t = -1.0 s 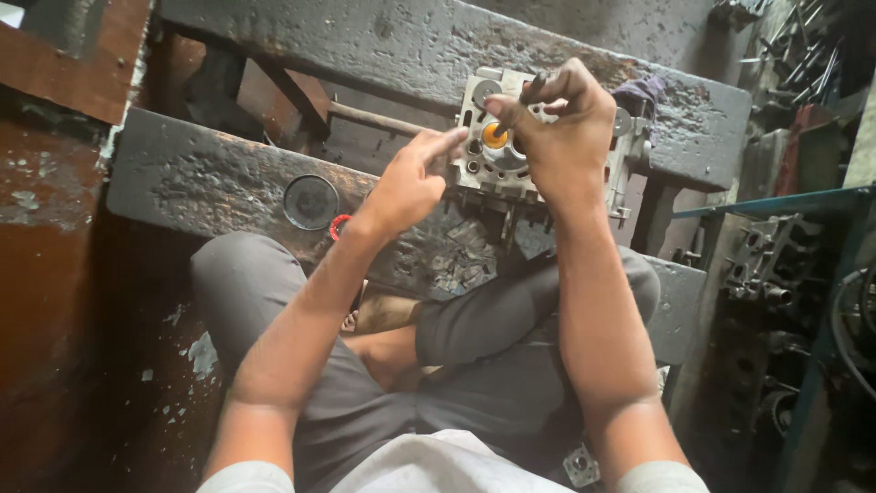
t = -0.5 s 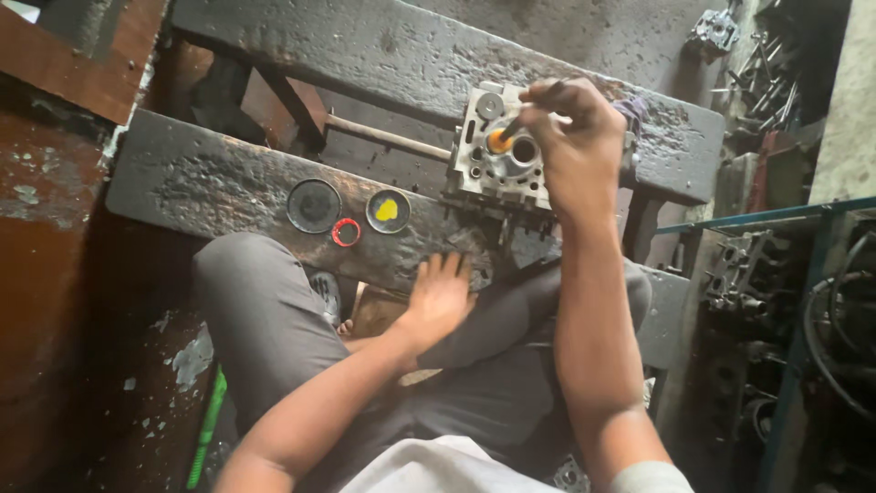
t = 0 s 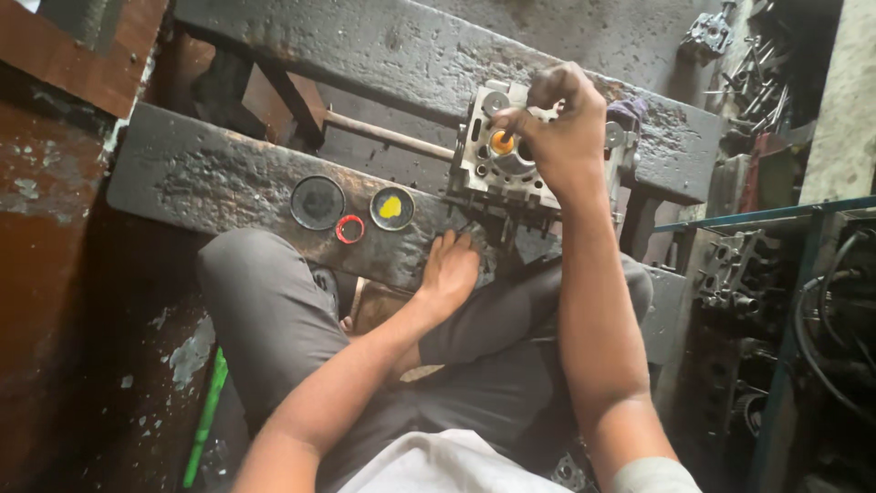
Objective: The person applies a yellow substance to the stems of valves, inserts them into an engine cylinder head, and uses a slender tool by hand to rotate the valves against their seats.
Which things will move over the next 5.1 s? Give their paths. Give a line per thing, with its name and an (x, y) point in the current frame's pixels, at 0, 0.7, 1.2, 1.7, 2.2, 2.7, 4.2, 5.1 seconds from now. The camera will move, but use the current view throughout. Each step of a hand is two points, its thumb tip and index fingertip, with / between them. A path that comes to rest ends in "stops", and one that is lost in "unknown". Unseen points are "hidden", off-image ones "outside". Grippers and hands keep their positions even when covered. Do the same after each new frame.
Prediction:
valve lapping stick with orange suction cup: (517, 126) (520, 121) (525, 125) (529, 128) (533, 122) (532, 122) (550, 160) (525, 189)
left hand: (469, 259)/(471, 253) (452, 256)/(452, 248) (530, 9)/outside (484, 102)/(484, 59) (537, 85)/(551, 18) (501, 66)/(523, 21) (354, 271)/(355, 253) (402, 327)/(394, 305)
right hand: (509, 124)/(528, 102) (552, 40)/(543, 100) (542, 78)/(521, 69) (604, 52)/(589, 35) (614, 38)/(632, 20) (587, 56)/(601, 35) (566, 129)/(564, 114) (539, 130)/(548, 117)

